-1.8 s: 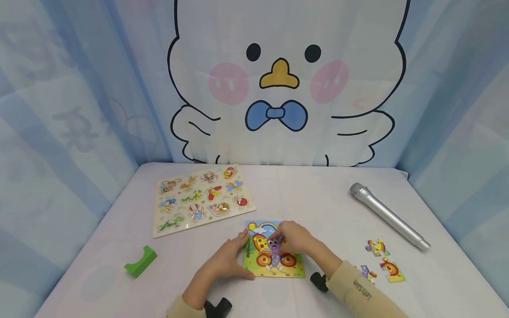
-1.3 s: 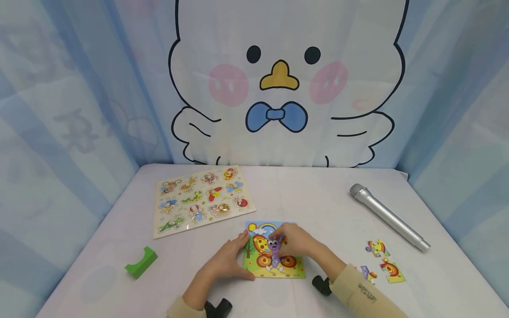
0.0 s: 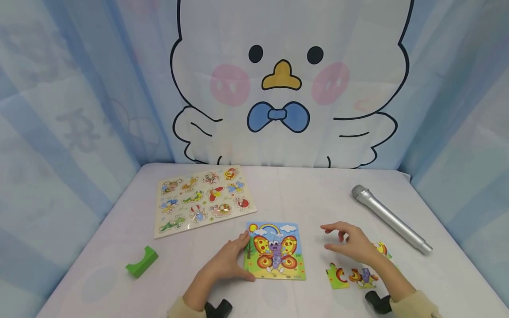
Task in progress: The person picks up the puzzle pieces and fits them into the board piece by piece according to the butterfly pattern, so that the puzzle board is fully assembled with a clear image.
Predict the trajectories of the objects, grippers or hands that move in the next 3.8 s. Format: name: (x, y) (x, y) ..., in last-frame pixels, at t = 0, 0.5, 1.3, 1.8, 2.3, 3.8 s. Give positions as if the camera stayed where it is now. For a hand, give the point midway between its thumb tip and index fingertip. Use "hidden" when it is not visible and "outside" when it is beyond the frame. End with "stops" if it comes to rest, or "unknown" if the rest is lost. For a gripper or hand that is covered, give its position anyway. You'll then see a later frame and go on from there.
yellow spotted wing puzzle piece: (383, 249) (383, 249) (383, 249) (378, 249) (377, 248) (326, 240)
right hand: (323, 235) (351, 238) (382, 247) (382, 248) (382, 249) (332, 244)

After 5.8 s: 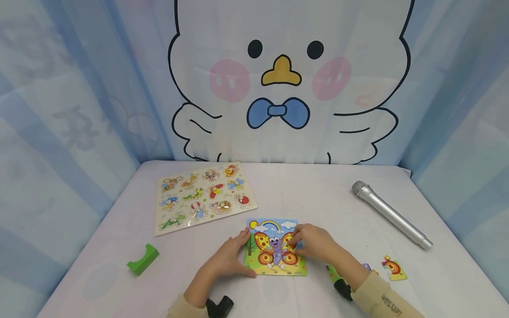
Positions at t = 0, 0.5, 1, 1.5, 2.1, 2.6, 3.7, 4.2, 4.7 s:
green corner puzzle piece: (333, 272) (333, 272) (333, 272) (333, 272) (338, 273) (330, 269) (287, 260) (266, 258) (259, 258)
right hand: (292, 248) (291, 247) (307, 248) (331, 264) (336, 269) (330, 265) (286, 257) (268, 258) (261, 258)

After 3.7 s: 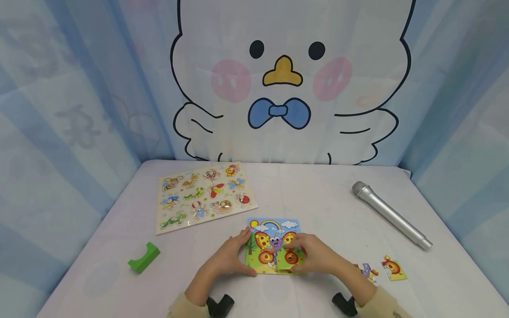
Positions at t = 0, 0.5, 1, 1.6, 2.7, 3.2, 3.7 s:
green corner puzzle piece: (287, 259) (266, 257) (260, 257) stops
right hand: (287, 257) (268, 257) (261, 257) (260, 256) (285, 253) (319, 255) (349, 263)

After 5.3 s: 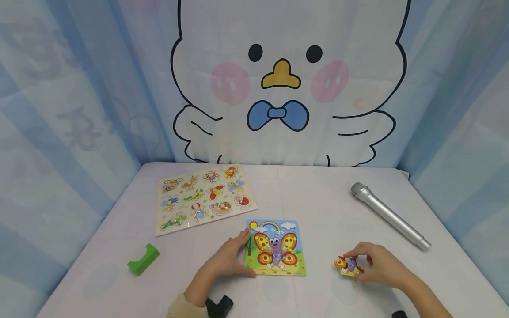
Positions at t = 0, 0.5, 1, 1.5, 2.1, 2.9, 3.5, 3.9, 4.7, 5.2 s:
purple butterfly body puzzle piece: (348, 266) (325, 260) (289, 260) (278, 259) stops
right hand: (347, 266) (323, 260) (293, 260) (277, 261) (273, 260) (288, 254) (319, 247) (344, 248) (384, 264) (390, 267)

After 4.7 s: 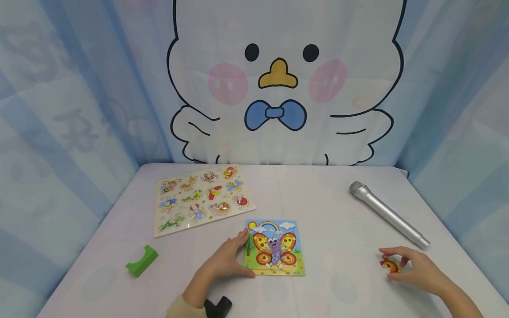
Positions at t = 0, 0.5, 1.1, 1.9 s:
orange wing corner puzzle piece: (391, 267) (390, 268) (372, 267) (302, 260)
right hand: (382, 263) (388, 265) (369, 266) (305, 257)

